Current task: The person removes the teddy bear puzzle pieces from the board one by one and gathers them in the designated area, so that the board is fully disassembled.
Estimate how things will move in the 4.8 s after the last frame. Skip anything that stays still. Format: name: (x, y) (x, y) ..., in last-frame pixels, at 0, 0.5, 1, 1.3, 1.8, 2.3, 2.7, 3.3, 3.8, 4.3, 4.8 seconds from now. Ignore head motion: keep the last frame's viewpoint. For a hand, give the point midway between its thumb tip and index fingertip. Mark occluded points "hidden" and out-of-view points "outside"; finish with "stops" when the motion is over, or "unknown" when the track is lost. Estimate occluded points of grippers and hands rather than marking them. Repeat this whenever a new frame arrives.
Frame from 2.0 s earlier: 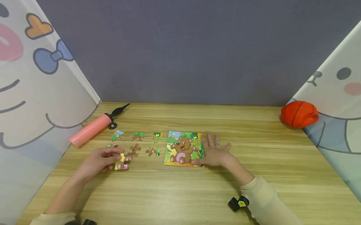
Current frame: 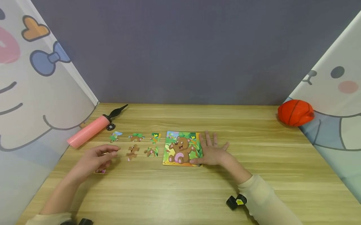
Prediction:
left hand: (114, 154) (136, 153) (153, 153) (163, 154) (177, 156) (178, 157) (179, 159) (178, 157) stops

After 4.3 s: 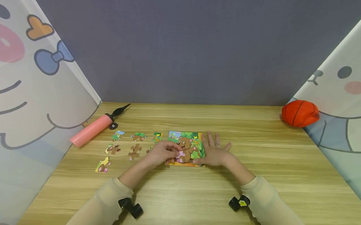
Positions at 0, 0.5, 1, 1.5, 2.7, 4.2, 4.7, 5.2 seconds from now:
puzzle piece with pink bear belly: (184, 156) (184, 156) (177, 155) (167, 156) (143, 163) (129, 164) stops
left hand: (180, 156) (179, 157) (172, 155) (160, 155) (137, 161) (122, 160) (126, 156) (141, 155)

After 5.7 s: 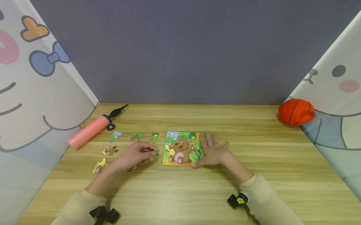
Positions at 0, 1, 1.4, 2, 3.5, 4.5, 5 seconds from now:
green leafy corner puzzle piece: (195, 157) (195, 157) (195, 157) (195, 157) (193, 156) (176, 155) (162, 159)
left hand: (155, 155) (177, 156) (184, 157) (186, 157) (190, 156) (170, 155) (155, 158)

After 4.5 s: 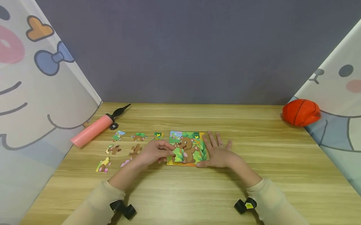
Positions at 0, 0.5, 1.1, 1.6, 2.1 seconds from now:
green leafy corner puzzle piece: (178, 155) (164, 158) (154, 162) (150, 164) hidden
left hand: (172, 155) (158, 158) (148, 161) (144, 163) unknown

